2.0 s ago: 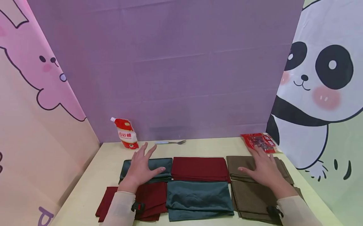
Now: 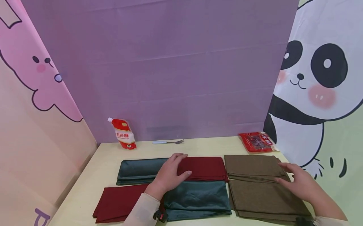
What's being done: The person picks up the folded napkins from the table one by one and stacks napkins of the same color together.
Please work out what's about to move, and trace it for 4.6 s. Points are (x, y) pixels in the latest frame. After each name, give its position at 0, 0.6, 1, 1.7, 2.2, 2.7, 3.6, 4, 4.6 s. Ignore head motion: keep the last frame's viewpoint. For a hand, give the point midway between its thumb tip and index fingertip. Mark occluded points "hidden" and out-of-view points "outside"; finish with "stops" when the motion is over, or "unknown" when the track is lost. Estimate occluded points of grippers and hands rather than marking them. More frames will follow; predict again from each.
folded brown napkin: (265, 200) (265, 200) (265, 200) (265, 200) (265, 200) (268, 201) (267, 196) (267, 194) (267, 192)
left hand: (196, 162) (211, 168) (218, 169) (229, 175) (236, 181) (238, 180) (239, 181) (239, 177) (243, 183)
right hand: (279, 169) (283, 176) (284, 178) (286, 182) (287, 186) (288, 188) (290, 181) (289, 178) (290, 175)

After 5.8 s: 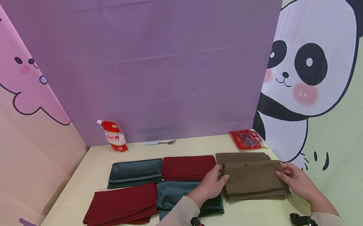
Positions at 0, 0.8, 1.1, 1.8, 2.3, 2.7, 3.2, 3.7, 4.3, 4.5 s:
folded brown napkin: (255, 180) (252, 174) (250, 169) (248, 164) stops
left hand: (232, 172) (230, 168) stops
right hand: (280, 169) (275, 166) (278, 165) (274, 161) (273, 159) (274, 161) stops

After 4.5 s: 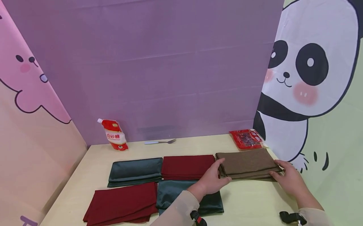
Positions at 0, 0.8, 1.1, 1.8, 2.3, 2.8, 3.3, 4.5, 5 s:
folded teal satin napkin: (190, 198) (190, 198) (190, 198) (190, 198) (190, 198) (190, 198) (190, 198) (195, 201) (196, 203)
left hand: (233, 165) (218, 163) (209, 165) (193, 174) (186, 179) (182, 182) (182, 185) stops
right hand: (276, 164) (267, 157) (259, 157) (236, 162) (225, 167) (219, 176) (218, 182) (224, 191) (226, 191)

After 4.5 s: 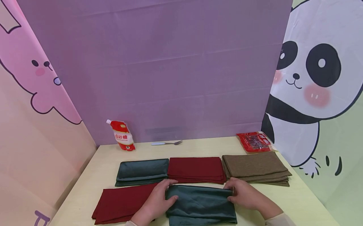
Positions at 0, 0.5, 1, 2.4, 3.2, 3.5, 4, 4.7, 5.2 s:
folded teal satin napkin: (201, 203) (202, 205) (202, 207) (203, 204) (202, 199) (203, 198) (203, 196) (203, 195) (202, 193)
left hand: (186, 186) (186, 189) (186, 195) (188, 197) (185, 186) (183, 184) (186, 182) (188, 187) (187, 186)
right hand: (230, 193) (233, 193) (232, 192) (231, 190) (232, 186) (231, 184) (230, 180) stops

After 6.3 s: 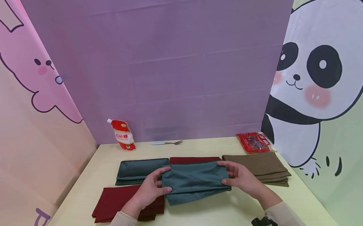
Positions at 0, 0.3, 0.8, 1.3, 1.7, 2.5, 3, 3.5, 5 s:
folded teal satin napkin: (196, 181) (192, 177) (186, 173) (180, 170) (175, 168) (164, 165) (156, 165) (151, 164) (142, 164)
left hand: (179, 174) (176, 171) (169, 167) (163, 165) (158, 163) (148, 161) (141, 159) (136, 158) (127, 159)
right hand: (225, 169) (222, 166) (216, 162) (210, 161) (205, 159) (196, 158) (188, 159) (182, 158) (171, 158)

